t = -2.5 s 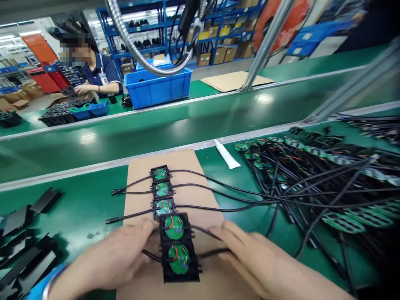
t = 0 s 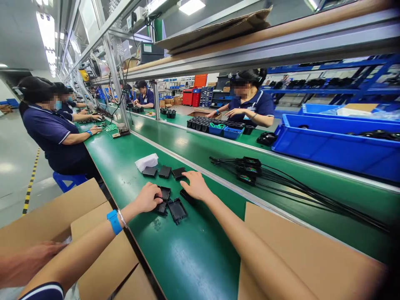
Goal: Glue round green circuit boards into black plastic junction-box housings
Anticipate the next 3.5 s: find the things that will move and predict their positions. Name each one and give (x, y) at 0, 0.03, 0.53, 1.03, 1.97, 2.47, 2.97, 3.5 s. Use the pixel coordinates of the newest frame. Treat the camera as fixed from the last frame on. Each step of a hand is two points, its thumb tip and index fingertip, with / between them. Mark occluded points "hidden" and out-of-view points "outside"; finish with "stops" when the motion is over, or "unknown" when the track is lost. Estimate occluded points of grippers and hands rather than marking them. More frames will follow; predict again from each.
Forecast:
black plastic housing: (179, 173) (179, 174) (200, 182) (201, 186) (346, 280) (337, 277) stops
black plastic housing: (188, 197) (188, 197) (188, 197) (189, 198) outside outside stops
black plastic housing: (177, 210) (177, 210) (177, 210) (187, 213) outside outside stops
black plastic housing: (164, 193) (164, 194) (157, 207) (178, 231) outside hidden hidden hidden
black plastic housing: (160, 207) (161, 207) (152, 225) (169, 253) outside hidden hidden hidden
left hand: (163, 200)/(160, 199) (163, 200)/(160, 199) (151, 216)/(153, 217) (170, 240)/(171, 241) outside unknown
right hand: (182, 183)/(182, 175) (180, 181)/(180, 172) (197, 178)/(201, 178) (189, 207)/(187, 204) outside unknown

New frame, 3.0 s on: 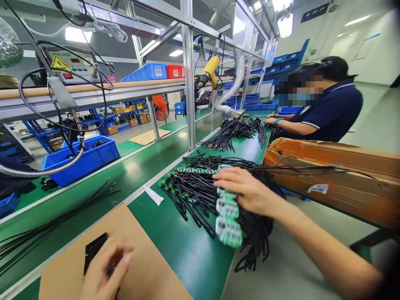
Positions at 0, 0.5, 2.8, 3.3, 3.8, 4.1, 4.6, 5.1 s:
round green circuit board with cables: hidden hidden hidden hidden (77, 267) (85, 276) (88, 245) (77, 244)
round green circuit board with cables: hidden hidden hidden hidden (105, 276) (114, 298) (114, 298) (102, 293)
round green circuit board with cables: (229, 231) outside hidden outside outside hidden hidden hidden
right hand: (233, 192)/(212, 188) (208, 278)/(199, 243) unknown

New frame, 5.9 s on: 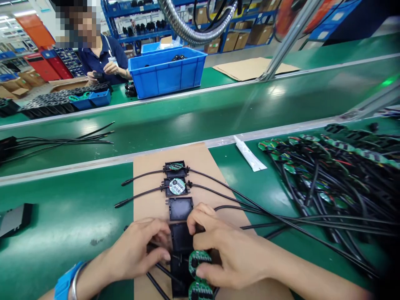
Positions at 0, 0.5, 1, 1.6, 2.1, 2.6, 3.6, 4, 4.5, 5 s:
white glue tube: (250, 155) (250, 155) (250, 155) (250, 155) (250, 155) (250, 155) (196, 148) (188, 129) (182, 139) (179, 142)
round green circuit board with cables: (200, 263) (178, 205) (181, 203) stops
round green circuit board with cables: (201, 291) (201, 291) (201, 291) (189, 234) (180, 229) stops
round green circuit board with cables: hidden hidden outside outside outside (190, 279) (189, 259) stops
left hand: (168, 256)/(173, 242) (153, 207)/(157, 207) (159, 224)/(163, 218) (153, 234)/(162, 232) (149, 229)/(156, 228) (145, 273)/(153, 271) (192, 157)/(191, 152) (177, 150)/(183, 149) (177, 190)/(183, 177) (175, 189)/(182, 175)
right hand: (204, 280)/(214, 264) (199, 200)/(196, 198) (203, 216)/(199, 214) (205, 230)/(199, 222) (195, 231)/(195, 220) (225, 259)/(225, 272) (200, 157)/(202, 145) (191, 120)/(182, 126) (179, 119)/(181, 135) (171, 127)/(179, 141)

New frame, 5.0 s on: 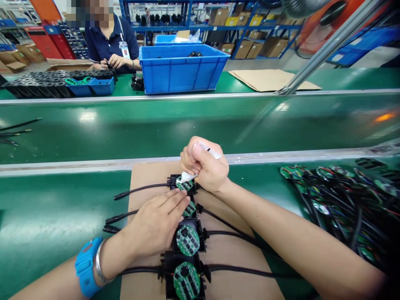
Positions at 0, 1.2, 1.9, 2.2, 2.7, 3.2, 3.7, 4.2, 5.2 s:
white glue tube: (200, 164) (219, 161) (203, 187) (214, 196) (211, 189) (213, 224) (211, 249) (215, 235) outside
left hand: (180, 218)/(190, 200) (177, 220)/(191, 204) (165, 247)/(187, 229) (165, 246)/(187, 229) (164, 246)/(187, 228) outside/(190, 271) outside/(190, 269) outside/(189, 269) outside
right hand: (194, 143)/(199, 163) (217, 137)/(220, 157) (198, 168)/(206, 187) (211, 178)/(217, 197) (207, 170)/(212, 189) (216, 209)/(223, 228) (208, 234)/(217, 252) (215, 220)/(222, 237) outside

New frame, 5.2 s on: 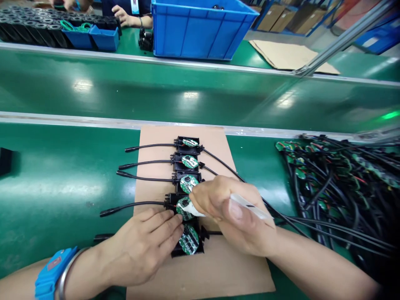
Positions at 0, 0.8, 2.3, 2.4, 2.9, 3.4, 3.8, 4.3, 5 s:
white glue tube: (225, 208) (228, 202) (240, 239) (240, 236) (259, 258) (256, 299) (260, 133) (269, 151) (269, 151)
left hand: (169, 246)/(185, 229) (168, 243)/(185, 228) (169, 287)/(188, 269) (168, 287)/(188, 269) (165, 282)/(187, 268) (269, 272)/(241, 231) (233, 200)/(221, 184) (155, 238)/(159, 239) (166, 246)/(169, 244)
right hand: (229, 204)/(229, 219) (236, 199)/(235, 213) (256, 242)/(252, 254) (251, 236)/(247, 248) (294, 283)/(276, 280) outside (257, 145)/(256, 133) (219, 246)/(213, 248) (215, 262)/(209, 266)

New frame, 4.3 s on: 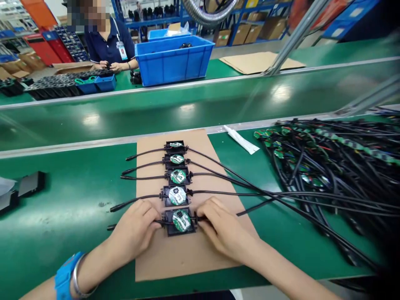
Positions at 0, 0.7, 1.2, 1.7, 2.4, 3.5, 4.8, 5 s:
left hand: (155, 222)/(159, 224) (163, 226)/(167, 226) (157, 225)/(167, 224) (156, 223)/(160, 228) (168, 239)/(176, 215) (175, 237)/(185, 229) (178, 243)/(194, 220) (178, 238)/(191, 216)
right hand: (208, 222)/(203, 224) (205, 235)/(201, 241) (197, 242)/(180, 219) (193, 239)/(180, 224) (198, 250)/(185, 240) (207, 236)/(200, 232) (205, 219)/(206, 226) (204, 206)/(200, 211)

